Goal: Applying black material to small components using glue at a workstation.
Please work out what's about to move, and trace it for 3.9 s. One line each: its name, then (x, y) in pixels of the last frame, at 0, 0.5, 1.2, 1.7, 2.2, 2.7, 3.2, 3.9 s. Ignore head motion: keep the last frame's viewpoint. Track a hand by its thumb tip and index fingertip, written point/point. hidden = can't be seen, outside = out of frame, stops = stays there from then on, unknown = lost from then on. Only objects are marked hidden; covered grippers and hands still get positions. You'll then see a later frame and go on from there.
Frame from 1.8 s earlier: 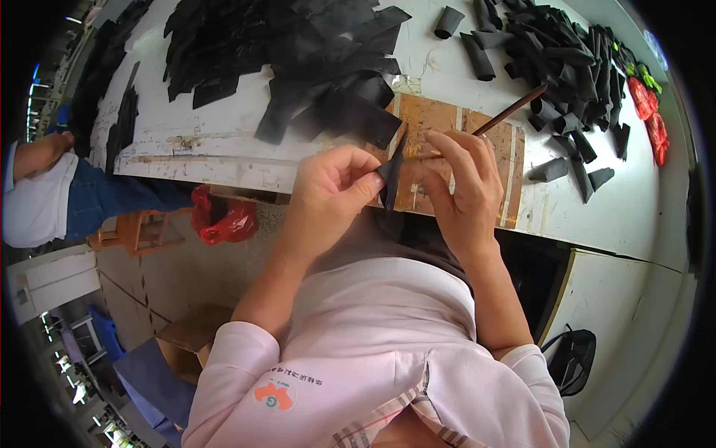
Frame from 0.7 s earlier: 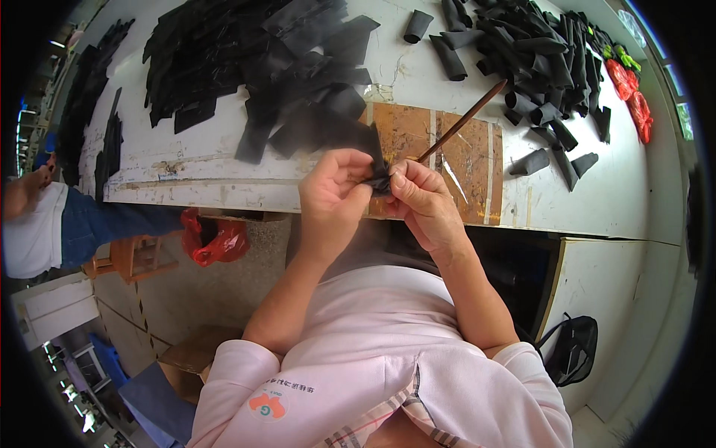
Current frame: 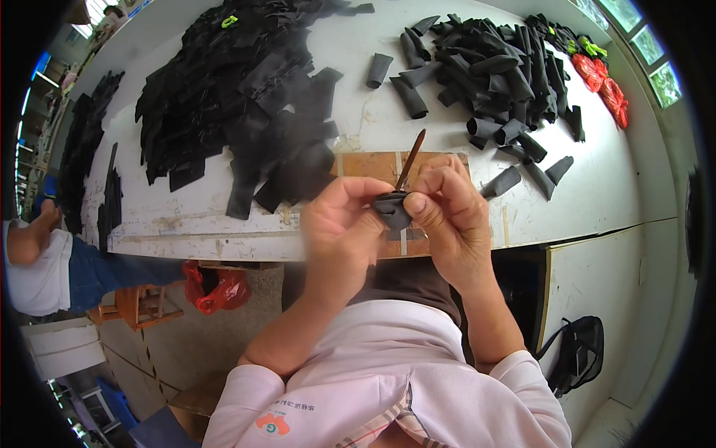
black fabric sleeve: (392, 209) (401, 151) (422, 159) (404, 153) (402, 136) (430, 151) (405, 160) (421, 166)
left hand: (386, 208)/(385, 192) (375, 144)/(402, 122) (410, 155)/(406, 129) (375, 159)/(397, 148) (392, 147)/(393, 140) (416, 147)/(407, 146) (394, 172)/(391, 160) (424, 173)/(423, 163)
right hand: (410, 196)/(419, 198) (422, 140)/(418, 170) (405, 134)/(402, 155) (408, 139)/(407, 162) (405, 160)/(420, 149) (409, 176)/(408, 176) (396, 183)/(399, 178) (397, 192)/(405, 202)

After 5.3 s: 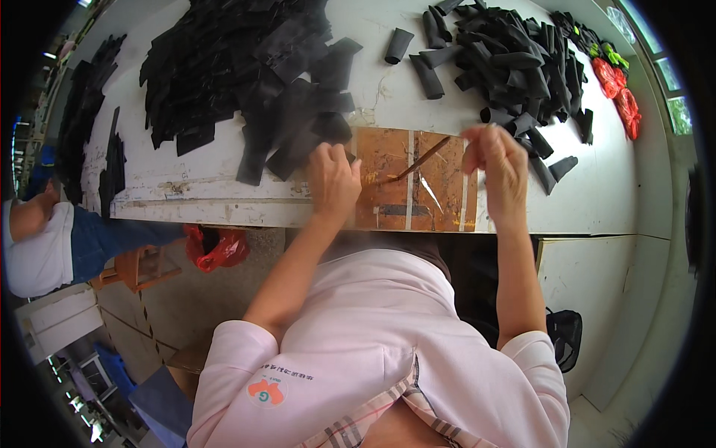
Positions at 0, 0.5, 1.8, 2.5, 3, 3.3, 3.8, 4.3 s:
black fabric sleeve: (348, 158) (358, 204) (365, 170) (343, 173) (350, 178) (375, 201) (431, 186) (414, 126)
left hand: (355, 160)/(342, 153) (343, 192)/(348, 188) (354, 203)/(350, 195) (330, 188)/(324, 177) (332, 184)/(333, 167) (363, 211)/(364, 188) (411, 155)/(453, 122) (387, 119)/(418, 99)
right hand: (492, 128)/(463, 141) (356, 212)/(367, 184) (347, 207)/(357, 188) (358, 181)/(357, 171) (359, 185)/(359, 199) (389, 193)/(389, 213) (470, 159)/(454, 179) (434, 120)/(428, 145)

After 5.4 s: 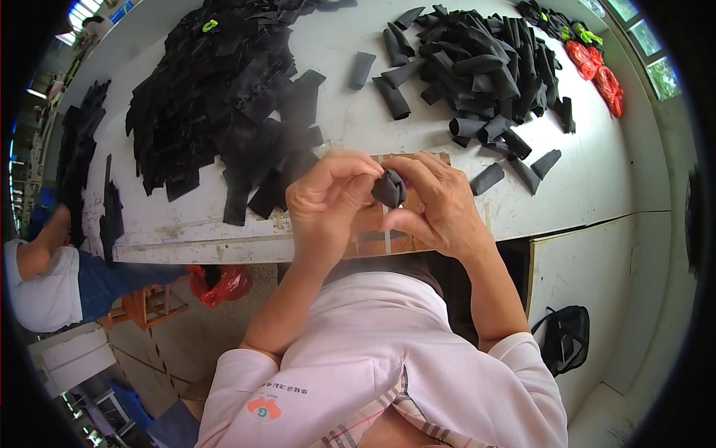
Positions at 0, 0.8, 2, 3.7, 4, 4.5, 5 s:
black fabric sleeve: hidden hidden hidden (340, 190) (346, 188) (326, 224) (344, 248)
left hand: (372, 179)/(376, 171) (371, 183)/(373, 179) (357, 177)/(368, 174) (329, 195)/(329, 197) (310, 189)/(325, 199) (320, 218)/(320, 218) (312, 208)/(329, 214)
right hand: (383, 226)/(393, 167) (375, 209)/(389, 198) (379, 207)/(384, 203) (329, 211)/(333, 216) (347, 198)/(342, 202) (343, 246)/(350, 232) (346, 243)/(357, 242)

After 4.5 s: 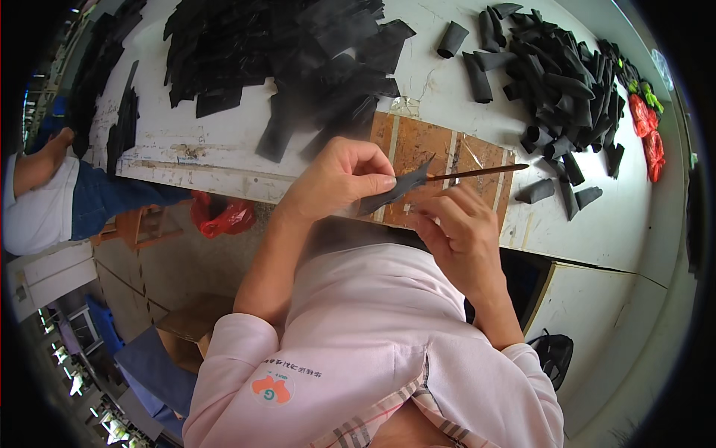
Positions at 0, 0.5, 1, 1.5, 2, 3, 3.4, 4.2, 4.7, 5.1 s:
black fabric sleeve: (397, 187) (418, 221) (420, 232) (406, 230) (392, 153) (426, 259) (479, 215) (491, 182) (497, 173) (468, 162)
left hand: (392, 178)/(391, 179) (401, 168)/(411, 178) (405, 208)/(414, 198) (387, 208)/(394, 205) (369, 168)/(373, 162) (422, 277)/(467, 230) (480, 207)/(485, 192) (493, 167)/(497, 139) (486, 174)/(489, 171) (485, 179)/(483, 155)
right hand: (407, 216)/(420, 203) (421, 216)/(430, 217) (418, 223)/(423, 221) (402, 223)/(409, 217) (384, 182)/(390, 166) (448, 224)/(440, 222) (491, 204)/(497, 208) (497, 147)/(487, 167) (522, 184)/(505, 151) (445, 198)/(463, 181)

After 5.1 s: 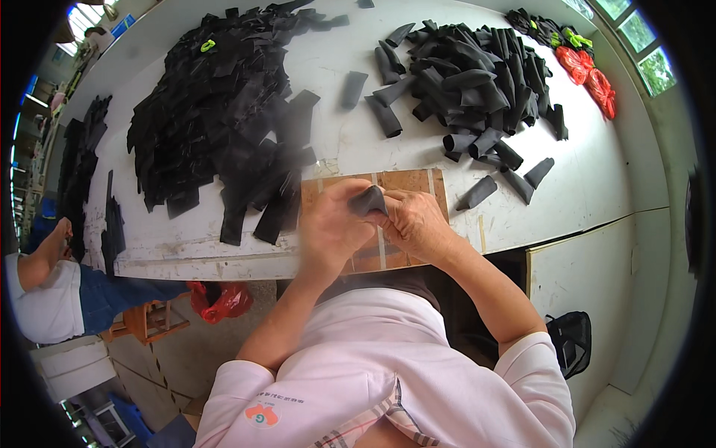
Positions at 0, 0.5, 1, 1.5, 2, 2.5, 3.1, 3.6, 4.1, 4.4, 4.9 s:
black fabric sleeve: (368, 202) (390, 199) (356, 199) (369, 195) hidden hidden hidden hidden hidden hidden hidden
black fabric sleeve: hidden hidden hidden hidden hidden (312, 179) (360, 257) (379, 261) (379, 262) (382, 258) (363, 261)
small stack of black fabric pieces: hidden hidden hidden hidden (303, 112) (294, 169) (318, 180) stops
left hand: (367, 213)/(368, 193) (400, 210)/(400, 204) (306, 189)/(321, 183) (334, 173)/(343, 178) (304, 124)/(296, 121) (314, 192)/(305, 187) (339, 272)/(343, 269) (361, 272)/(359, 267) (370, 263)/(371, 266) (373, 264)/(373, 261) (357, 251)/(357, 251)
right hand: (368, 238)/(382, 218) (379, 219)/(377, 222) (369, 225)/(380, 219) (373, 229)/(389, 222) (433, 210)/(419, 230) (359, 246)/(360, 265) (348, 267)/(348, 264) (375, 258)/(385, 257) (388, 262)/(390, 260) (398, 262)/(394, 254) (360, 298)/(371, 262)

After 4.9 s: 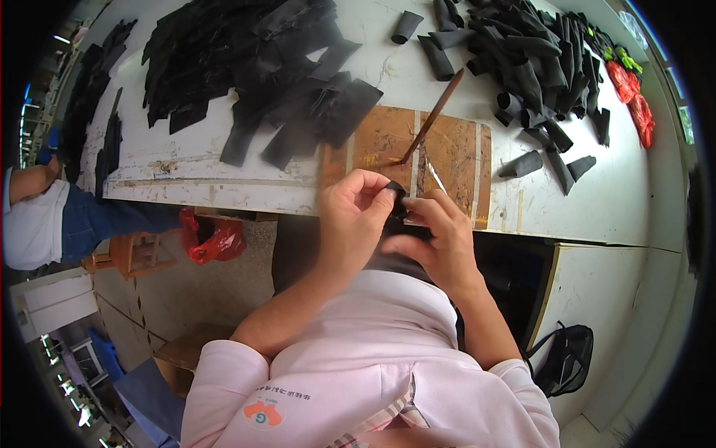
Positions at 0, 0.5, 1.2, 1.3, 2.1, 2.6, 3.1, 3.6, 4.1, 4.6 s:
black fabric sleeve: (396, 202) (366, 155) (411, 212) (407, 246) (424, 110) (443, 114) (464, 117) (439, 106) (425, 113) hidden
left hand: (391, 188)/(391, 188) (390, 187)/(389, 180) (395, 221)/(404, 186) (398, 265)/(428, 221) (395, 99)/(416, 92) (433, 99)/(437, 92) (478, 139)/(472, 112) (432, 72)/(444, 66) (409, 86)/(416, 84) (339, 52)/(330, 55)
right hand: (384, 248)/(405, 205) (412, 197)/(408, 183) (422, 182)/(418, 189) (428, 197)/(422, 205) (445, 104)/(441, 132) (458, 115)/(451, 111) (433, 151)/(443, 150) (426, 136)/(430, 129) (413, 148)/(434, 157) (487, 140)/(457, 159)

